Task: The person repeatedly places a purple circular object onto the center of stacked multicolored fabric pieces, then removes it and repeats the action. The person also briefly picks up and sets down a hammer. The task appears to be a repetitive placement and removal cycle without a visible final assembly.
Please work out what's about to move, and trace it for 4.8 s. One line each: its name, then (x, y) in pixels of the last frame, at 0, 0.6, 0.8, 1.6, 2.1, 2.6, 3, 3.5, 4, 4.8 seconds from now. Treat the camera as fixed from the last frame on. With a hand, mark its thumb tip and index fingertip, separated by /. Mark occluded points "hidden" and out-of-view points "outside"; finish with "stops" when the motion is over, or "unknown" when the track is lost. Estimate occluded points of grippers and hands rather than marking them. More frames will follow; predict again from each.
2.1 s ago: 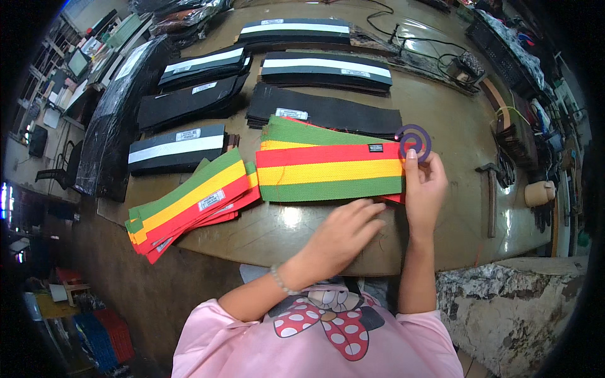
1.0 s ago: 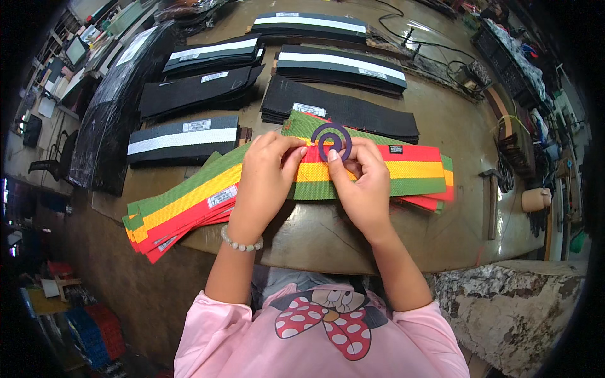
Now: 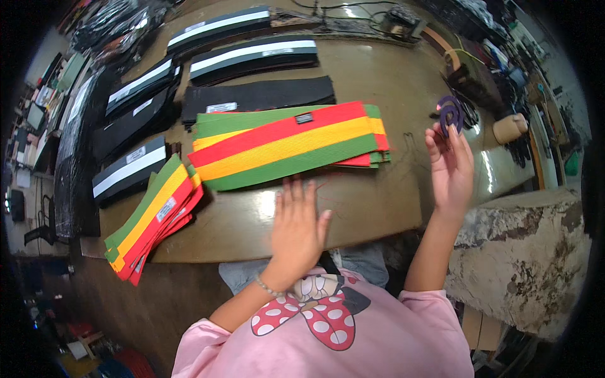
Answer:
purple spiral incense coil: (450, 114) (472, 158) (438, 153) (445, 147) (446, 100) (444, 106) (460, 97) (452, 101) (335, 143) (323, 160)
red, yellow and green striped fabric strip: (287, 146) (283, 147) (280, 145) (288, 133) (288, 133) (288, 133) (288, 133) (288, 133) (291, 134) (293, 134)
left hand: (329, 214)/(312, 184) (334, 201)/(348, 165) (273, 176)/(280, 151) (135, 342)/(140, 330) unknown
right hand: (454, 130)/(442, 120) (470, 169)/(465, 162) (435, 160)/(430, 161) (445, 151)/(438, 151) (443, 104)/(447, 110) (440, 111)/(447, 112) (453, 104)/(459, 107) (450, 106)/(456, 110) (339, 156)/(338, 149) (330, 173)/(335, 166)

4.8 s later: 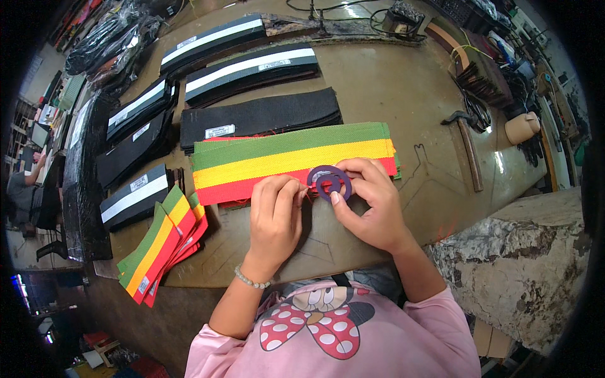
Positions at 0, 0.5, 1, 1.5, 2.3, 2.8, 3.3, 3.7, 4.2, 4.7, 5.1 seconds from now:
purple spiral incense coil: (329, 184) (331, 167) (354, 146) (278, 185) (300, 163) (292, 190) (368, 145) (339, 224) (489, 179) (398, 130) (321, 144)
red, yellow and green striped fabric strip: (295, 162) (290, 162) (276, 164) (279, 164) (283, 161) (287, 163) (277, 164) (294, 159) (297, 162) (291, 164) (284, 168)
left hand: (298, 192)/(298, 184) (295, 186)/(290, 178) (355, 229)/(352, 223) (250, 202)/(243, 194) (275, 202)/(274, 187) (268, 202)/(263, 196) (333, 235)/(350, 217) (255, 197)/(259, 178) (250, 154)/(253, 139) (294, 160)/(286, 159) (294, 160)/(286, 159)
right hand: (336, 198)/(342, 190) (333, 183)/(341, 183) (353, 160)/(350, 158) (285, 198)/(292, 194) (303, 177)/(308, 176) (302, 202)/(306, 192) (364, 164)/(359, 154) (345, 233)/(329, 221) (483, 189)/(480, 172) (398, 149)/(393, 140) (326, 152)/(326, 151)

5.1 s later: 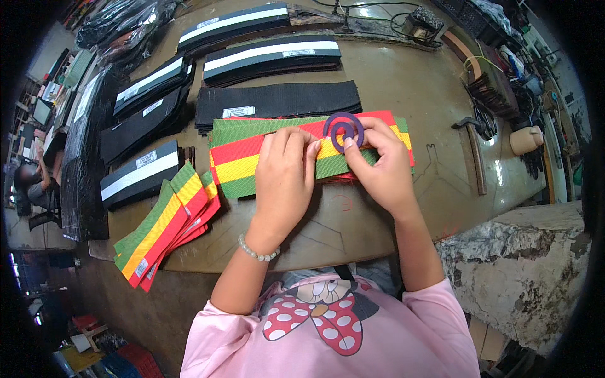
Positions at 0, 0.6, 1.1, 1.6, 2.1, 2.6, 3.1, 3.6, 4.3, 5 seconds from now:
purple spiral incense coil: (343, 132) (397, 106) (482, 120) (434, 56) (378, 24) (373, 25) (383, 34) stops
red, yellow and green striped fabric strip: (305, 153) (311, 150) (320, 146) (312, 153) stops
left hand: (315, 146)/(307, 144) (312, 146)/(305, 145) (305, 146)/(298, 147) (390, 338)/(405, 339) (404, 222)/(384, 162) (286, 156)/(361, 90) (389, 187)/(397, 146) (418, 174)/(431, 164) (397, 215)/(422, 234) (409, 209)/(426, 231)
right hand: (348, 140)/(348, 140) (403, 117)/(394, 117) (477, 122)/(473, 128) (435, 61)/(429, 63) (378, 26)/(384, 36) (375, 27)/(378, 35) (382, 37)/(392, 47) (382, 37)/(390, 45) stops

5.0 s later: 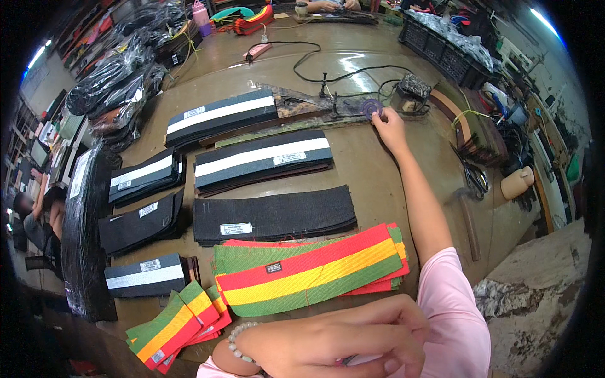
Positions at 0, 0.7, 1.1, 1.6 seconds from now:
left hand: (389, 362)/(402, 370) (384, 360)/(404, 370) (387, 362)/(404, 370) (409, 347)/(411, 344)

